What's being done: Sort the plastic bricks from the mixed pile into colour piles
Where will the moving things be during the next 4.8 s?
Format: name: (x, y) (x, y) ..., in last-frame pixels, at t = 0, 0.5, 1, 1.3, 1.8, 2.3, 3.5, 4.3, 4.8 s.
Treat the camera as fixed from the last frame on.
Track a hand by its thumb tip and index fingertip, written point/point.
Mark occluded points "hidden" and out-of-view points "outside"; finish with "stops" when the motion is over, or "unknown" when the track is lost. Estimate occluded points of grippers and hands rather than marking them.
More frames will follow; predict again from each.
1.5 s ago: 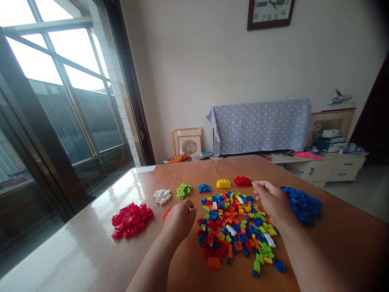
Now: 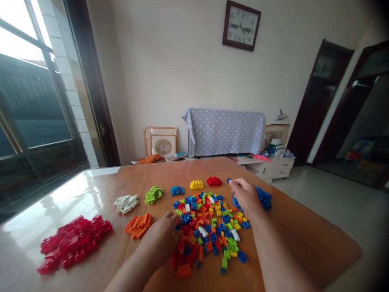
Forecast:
small blue brick: (229, 181) (259, 190) (252, 190) hidden hidden hidden hidden hidden hidden
small blue brick: hidden hidden hidden hidden (214, 199) (223, 190) hidden hidden hidden
left hand: (180, 231)/(182, 227) (180, 231)/(180, 228) (180, 230)/(181, 228) (180, 230)/(181, 229) (181, 231)/(183, 228) (183, 229)/(185, 227) (201, 249)/(193, 216) (196, 239)/(195, 216) (189, 224)/(195, 222)
right hand: (231, 180)/(230, 185) (254, 188)/(255, 191) (248, 188)/(246, 186) (222, 196)/(223, 196) (214, 199)/(214, 199) (227, 189)/(224, 186) (226, 202)/(226, 204) (218, 211)/(214, 209) (204, 232)/(201, 227)

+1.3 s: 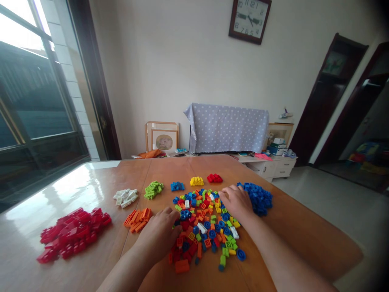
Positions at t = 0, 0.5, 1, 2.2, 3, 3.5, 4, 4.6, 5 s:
long white brick: (202, 228) (202, 228) (202, 228) (202, 228) (202, 228) (202, 224) (206, 225) (207, 220) (205, 218)
small blue brick: hidden (213, 197) (224, 187) hidden hidden hidden hidden hidden hidden
left hand: (179, 226)/(180, 225) (180, 227)/(181, 225) (182, 225)/(183, 224) (200, 246)/(192, 213) (194, 235)/(194, 213) (187, 221)/(194, 219) (187, 222)/(193, 221) (193, 223)/(198, 222) (201, 224)/(204, 215)
right hand: (222, 193)/(223, 194) (214, 197)/(214, 197) (227, 186)/(224, 184) (226, 200)/(225, 202) (217, 209)/(213, 207) (203, 229)/(200, 223) (208, 215)/(209, 219) (210, 215)/(211, 221) (208, 217)/(212, 220)

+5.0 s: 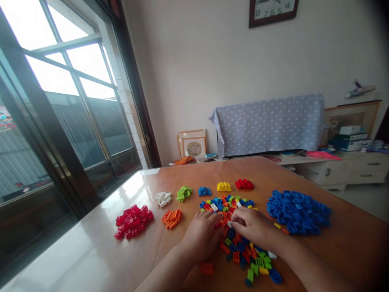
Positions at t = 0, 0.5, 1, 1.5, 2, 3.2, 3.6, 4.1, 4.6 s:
left hand: (224, 229)/(228, 221) (224, 227)/(223, 221) (167, 191)/(163, 192) (162, 189)/(162, 189) (231, 232)/(232, 222) (242, 227)/(246, 230) (244, 230)/(247, 233) (245, 232)/(247, 232) (239, 227)/(241, 225)
right hand: (233, 223)/(238, 228) (233, 220)/(230, 222) (240, 209)/(238, 210) (242, 206)/(240, 208) (254, 198)/(255, 205) (254, 221)/(260, 222) (259, 224)/(256, 223) (259, 225)/(256, 225) (243, 226)/(242, 224)

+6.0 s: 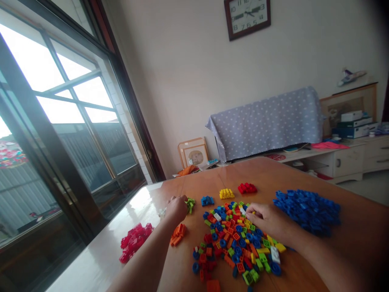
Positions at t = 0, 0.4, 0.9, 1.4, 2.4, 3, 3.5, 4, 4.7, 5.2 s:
left hand: (184, 205)/(188, 202) (212, 208)/(214, 208) (255, 241)/(259, 236) (259, 235)/(263, 234) (273, 244)/(272, 234) (233, 204)/(234, 202) (218, 191)/(219, 188) (225, 184)/(222, 184) (223, 188)/(224, 187) (245, 225)/(249, 217)
right hand: (249, 216)/(251, 221) (268, 208)/(266, 212) (267, 208)/(264, 210) (264, 207)/(265, 213) (261, 204)/(263, 209) (261, 200)/(263, 207) (261, 199)/(263, 206) (261, 197)/(263, 205) (264, 198)/(264, 205) (265, 199)/(265, 205)

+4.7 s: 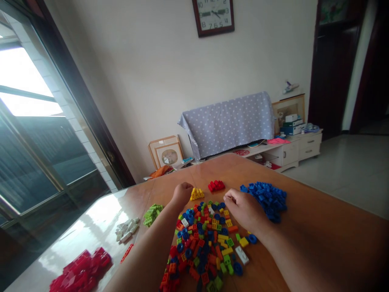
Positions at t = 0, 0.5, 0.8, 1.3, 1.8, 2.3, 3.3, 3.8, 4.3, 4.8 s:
orange brick: hidden hidden hidden hidden hidden (196, 267) (125, 264) hidden hidden hidden
left hand: (192, 190)/(193, 189) (211, 230)/(215, 219) (195, 245)/(206, 228) (179, 275)/(192, 253) (179, 272)/(189, 264) (194, 285)/(197, 273) (120, 274)/(126, 263) (156, 273)/(161, 261) (164, 269)/(172, 254) (173, 262)/(181, 245)
right hand: (228, 198)/(228, 204) (229, 199)/(229, 204) (230, 205)/(230, 210) (239, 227)/(236, 228) (237, 230)/(238, 231) (200, 269)/(206, 269) (208, 226)/(212, 229) (207, 233)/(202, 222) (218, 230)/(218, 235) (196, 269)/(189, 252)

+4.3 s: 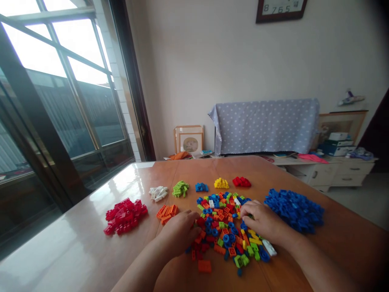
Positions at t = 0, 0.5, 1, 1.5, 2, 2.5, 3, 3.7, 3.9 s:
left hand: (198, 229)/(203, 221) (206, 227)/(212, 217) (215, 222)/(212, 205) (227, 237)/(223, 215) (228, 254)/(227, 221) (216, 233)/(221, 224) (214, 234)/(218, 228) (205, 223)/(212, 214) (204, 223)/(209, 220)
right hand: (246, 217)/(245, 221) (226, 239)/(218, 225) (232, 218)/(224, 204) (229, 218)/(225, 213) (232, 218)/(227, 208) (241, 211)/(234, 202) (235, 214)/(231, 211) (206, 219)/(211, 219) (206, 221)/(211, 219)

